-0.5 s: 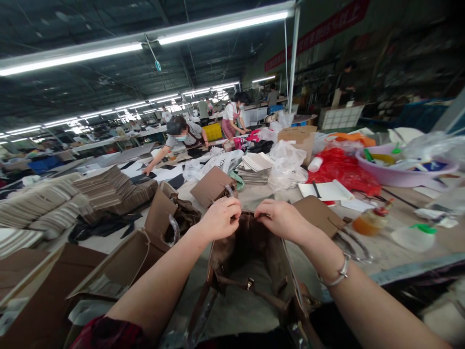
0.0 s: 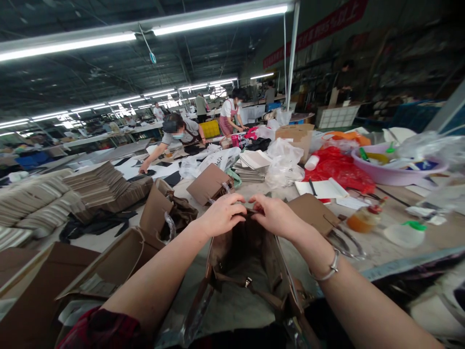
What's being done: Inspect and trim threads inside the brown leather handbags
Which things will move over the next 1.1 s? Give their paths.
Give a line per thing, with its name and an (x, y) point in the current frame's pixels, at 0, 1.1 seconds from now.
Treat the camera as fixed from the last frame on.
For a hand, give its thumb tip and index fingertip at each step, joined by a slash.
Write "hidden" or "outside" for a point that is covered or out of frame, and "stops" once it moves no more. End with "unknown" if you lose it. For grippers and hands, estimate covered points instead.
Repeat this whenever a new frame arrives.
right hand: (256, 215)/(249, 204) (252, 213)/(257, 221)

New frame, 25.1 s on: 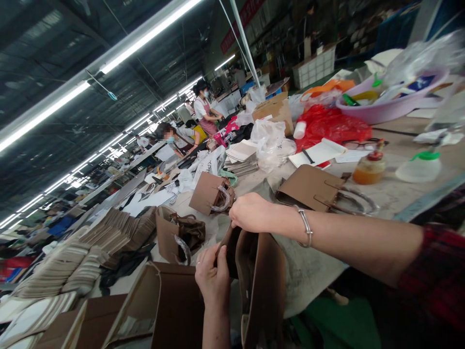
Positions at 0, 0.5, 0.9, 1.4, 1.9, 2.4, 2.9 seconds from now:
brown leather handbag: (258, 286) (257, 277) (257, 276) (259, 275) (259, 272) (261, 270) (261, 268)
left hand: (222, 249)/(223, 246) (221, 240)/(223, 242) (222, 240)/(224, 245) (220, 239)/(223, 243) (230, 220)/(230, 223) (231, 219)/(232, 222) (235, 212)/(233, 218)
right hand: (234, 222)/(240, 221) (241, 219)/(243, 216) (239, 211)/(235, 208) (238, 210)/(240, 210) (240, 211)/(240, 208) (242, 204)/(243, 205) (249, 203)/(242, 193)

